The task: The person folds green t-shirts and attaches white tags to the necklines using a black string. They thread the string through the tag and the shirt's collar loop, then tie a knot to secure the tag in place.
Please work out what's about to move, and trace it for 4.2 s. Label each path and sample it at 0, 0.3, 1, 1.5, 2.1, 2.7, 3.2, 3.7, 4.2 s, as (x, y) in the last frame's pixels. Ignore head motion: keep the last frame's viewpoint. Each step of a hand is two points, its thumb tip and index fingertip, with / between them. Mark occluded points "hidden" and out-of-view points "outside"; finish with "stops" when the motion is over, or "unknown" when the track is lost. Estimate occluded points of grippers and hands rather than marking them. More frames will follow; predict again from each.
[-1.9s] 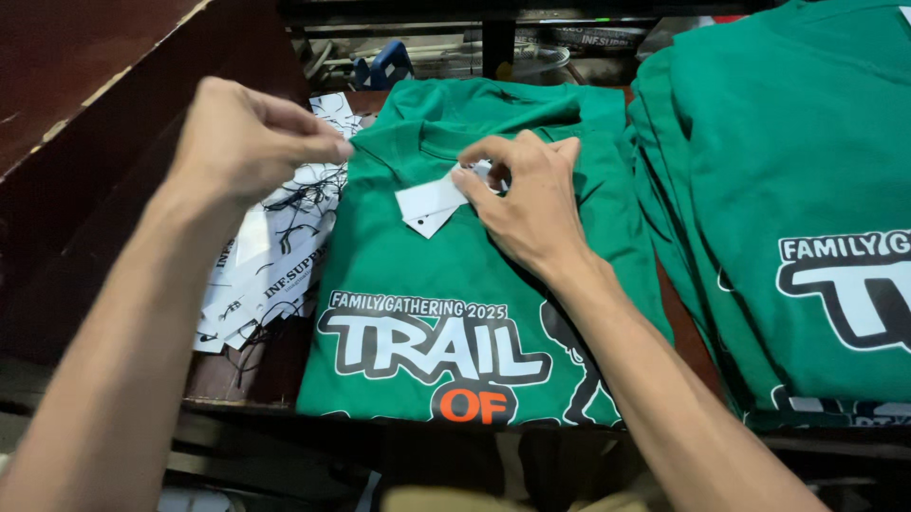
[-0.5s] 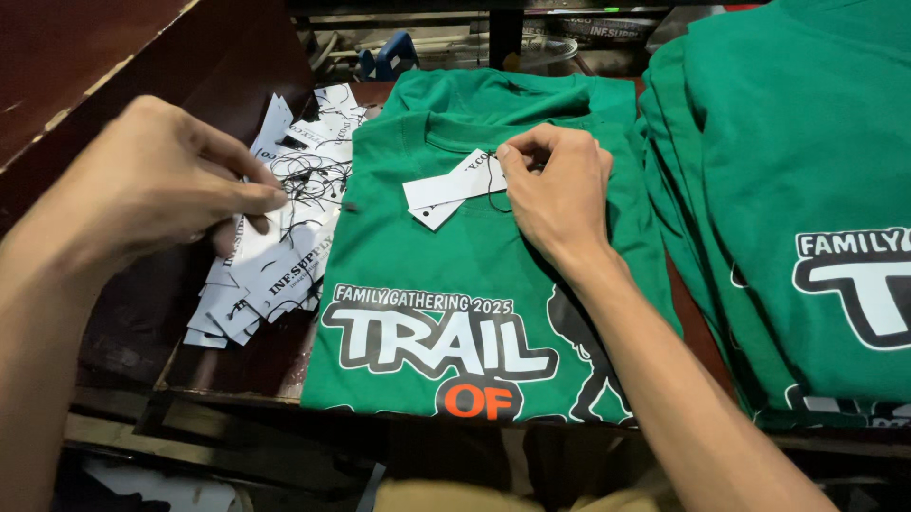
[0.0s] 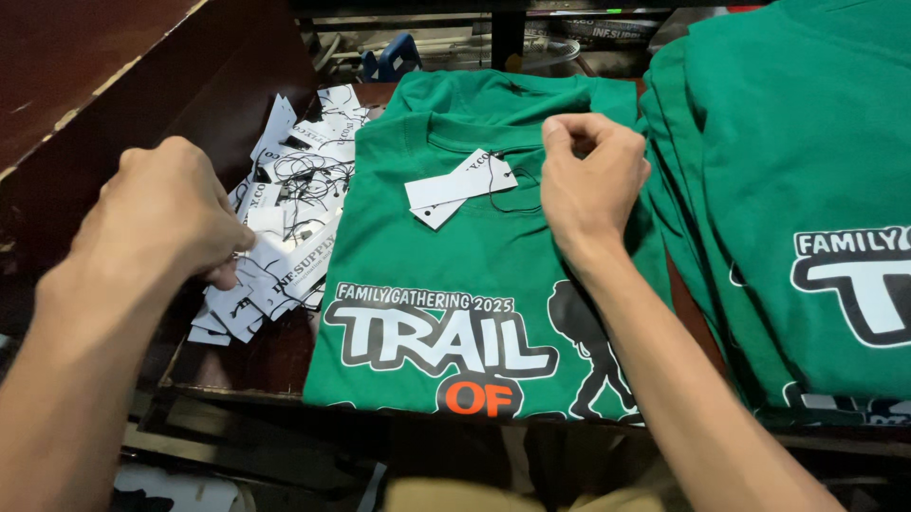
white printed hang tag: (448, 202) (448, 202) (448, 202) (446, 189) (454, 193) (452, 187) (451, 170) (483, 190) (483, 190)
white hang tag with blank back: (448, 186) (449, 186) (447, 184) (309, 80) (312, 168) (312, 168) (312, 168) hidden hidden
black tag string with clasp: (512, 199) (521, 199) (540, 199) hidden hidden hidden hidden hidden hidden
left hand: (234, 245)/(240, 254) (243, 224)/(246, 213) (454, 201)/(451, 177) (325, 96)/(294, 98) (310, 296)/(300, 284) (281, 294)/(272, 303) (309, 190)/(284, 220) (446, 126)/(446, 140) (467, 138)/(459, 168)
right hand: (552, 128)/(539, 139) (474, 157)/(498, 149) (575, 122)/(547, 114) (441, 115)/(433, 110) (450, 186)/(447, 176) (450, 185)/(466, 161) (451, 166)/(465, 167) (496, 135)/(479, 130) (462, 117)/(454, 124)

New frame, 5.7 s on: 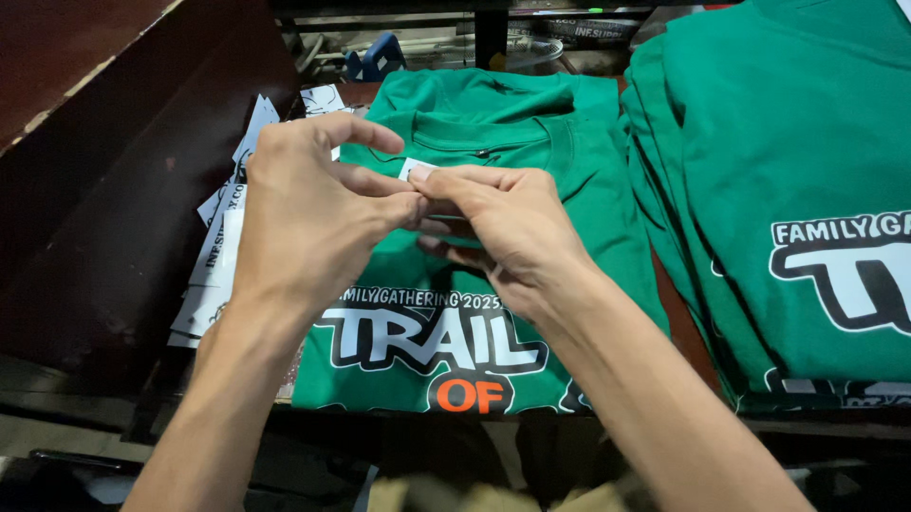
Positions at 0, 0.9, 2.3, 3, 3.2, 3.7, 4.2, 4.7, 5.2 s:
white printed hang tag: (433, 182) (450, 183) (473, 174) (388, 131) (417, 195) (438, 218) (440, 220) (438, 220) (425, 222)
black tag string with clasp: hidden (413, 211) (426, 213) (431, 198) (421, 210) (395, 242) (397, 241) (401, 243) (424, 211)
left hand: (419, 203)/(408, 158) (361, 182)/(348, 217) (342, 154)/(343, 148) (364, 89)/(354, 78) (428, 143)/(420, 130) (449, 170)/(436, 158) (434, 173)/(433, 157) (434, 176)/(431, 155) (434, 178)/(441, 169)
right hand: (413, 175)/(409, 181) (489, 138)/(477, 148) (480, 177)/(478, 181) (478, 157)/(469, 154) (455, 167)/(449, 170) (459, 180)/(448, 178) (450, 175)/(442, 181) (445, 178)/(442, 188) (449, 183)/(448, 195)

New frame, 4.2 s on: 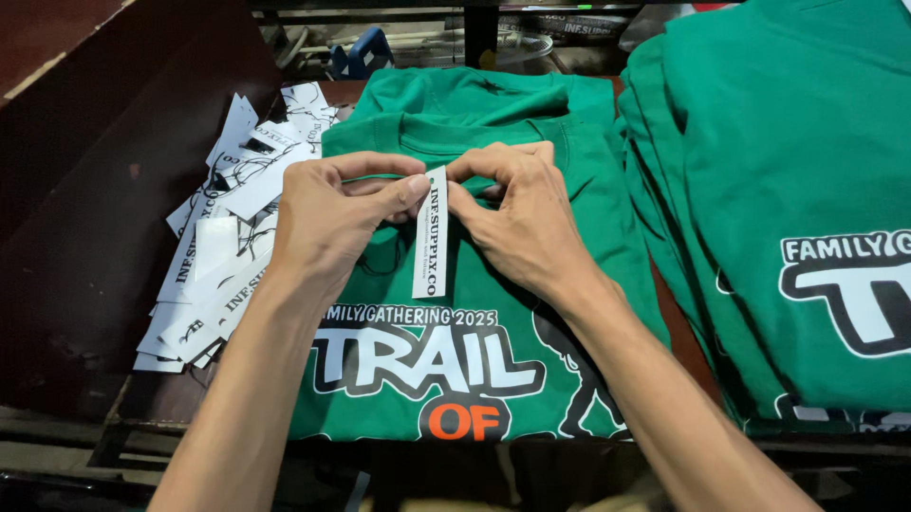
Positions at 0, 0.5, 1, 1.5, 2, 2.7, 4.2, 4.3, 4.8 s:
white printed hang tag: (430, 233) (427, 235) (413, 238) (414, 249) (427, 261) (411, 253) (278, 250) (286, 258) (294, 248)
black tag string with clasp: (384, 256) (389, 258) (413, 224) (437, 190) (440, 181) (447, 174) (408, 179) (407, 181) (338, 195)
left hand: (423, 183)/(422, 166) (423, 186)/(420, 163) (424, 189)/(432, 178) (426, 186)/(434, 179) (450, 210)/(438, 177) (440, 194)/(422, 202) (292, 197)/(302, 179) (308, 183)/(310, 146) (485, 163)/(491, 142)
right hand: (441, 185)/(433, 192) (435, 189)/(432, 199) (439, 194)/(439, 207) (445, 195)/(428, 175) (446, 177)/(442, 182) (456, 164)/(455, 163) (522, 154)/(524, 180) (514, 155)/(505, 172) (497, 150)/(486, 163)

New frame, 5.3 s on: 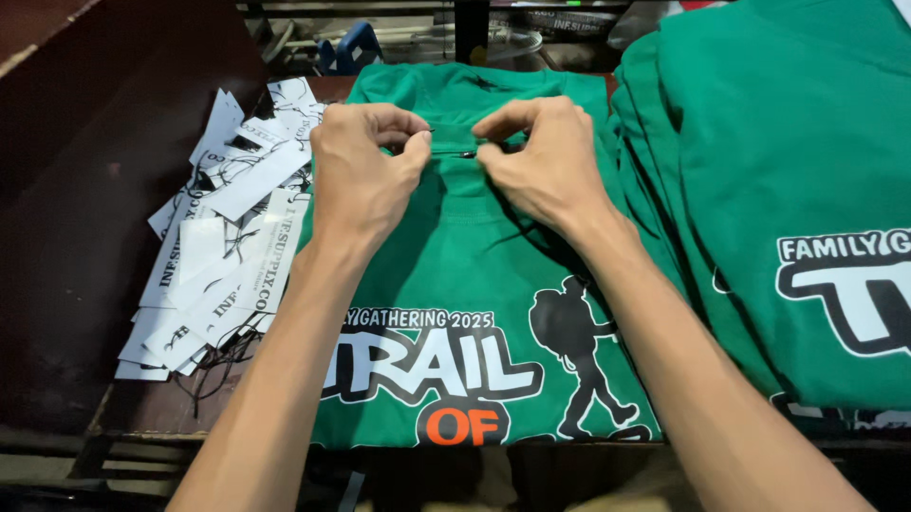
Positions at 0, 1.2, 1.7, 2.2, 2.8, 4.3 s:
black tag string with clasp: (443, 155) (461, 151) stops
left hand: (419, 138)/(429, 131) (458, 160)/(456, 160) (455, 152)/(458, 152) (455, 151)/(457, 150) (454, 154)/(452, 154) (456, 160)/(453, 156)
right hand: (488, 146)/(473, 134) (471, 152)/(469, 144) (472, 152)/(468, 146) (469, 150)/(467, 149) (466, 144)/(466, 145) (469, 156)/(472, 157)

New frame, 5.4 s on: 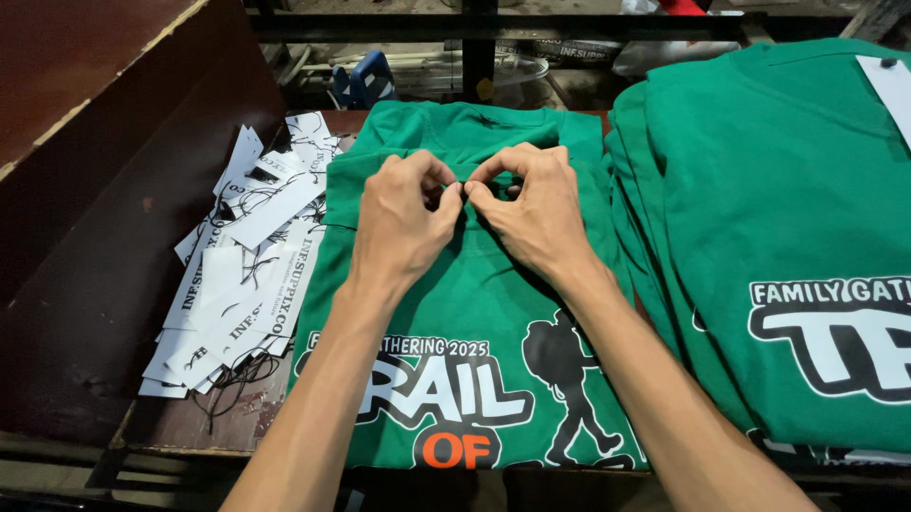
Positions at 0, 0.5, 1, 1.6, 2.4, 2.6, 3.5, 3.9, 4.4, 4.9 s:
right hand: (472, 187)/(472, 187) (469, 190)/(470, 189) (466, 194)/(470, 196) (477, 197)/(473, 195) (469, 197)/(471, 198) (471, 196)/(471, 193) (471, 192)/(474, 196) (474, 197)/(479, 200) (478, 197)/(484, 202) (499, 181)/(505, 193)

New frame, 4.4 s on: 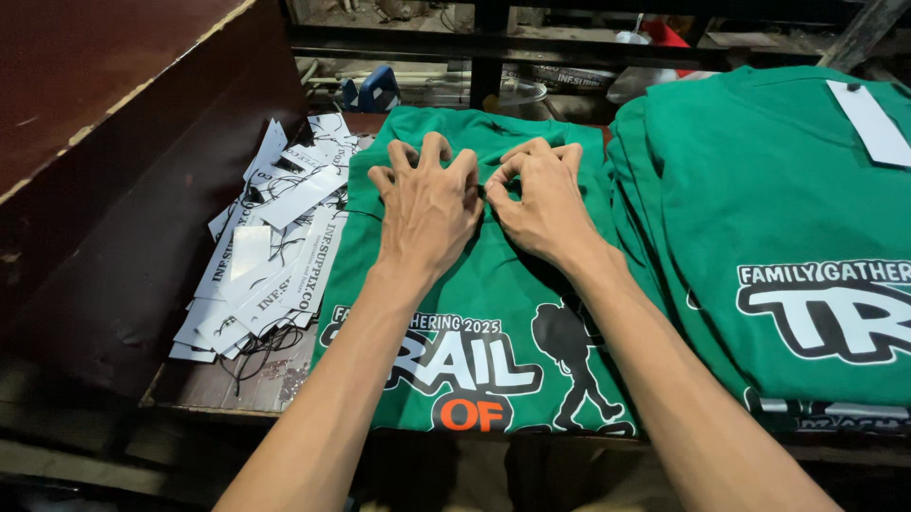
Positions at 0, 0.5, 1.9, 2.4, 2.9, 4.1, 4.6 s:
white printed hang tag: (322, 262) (322, 262) (385, 207) (446, 193) (450, 179) (422, 217) (421, 220)
black tag string with clasp: (483, 185) (492, 181) (543, 157) (548, 162) (554, 151) (527, 225) (523, 228)
left hand: (468, 198)/(459, 192) (469, 200)/(461, 190) (476, 163)/(481, 178) (492, 211)/(440, 167) (454, 185)/(441, 196) (362, 200)/(370, 170) (386, 176)/(370, 151)
right hand: (493, 193)/(497, 198) (513, 178)/(518, 190) (624, 131)/(605, 160) (655, 115)/(672, 161) (677, 98)/(691, 117) (575, 206)/(575, 176) (549, 190)/(571, 153)

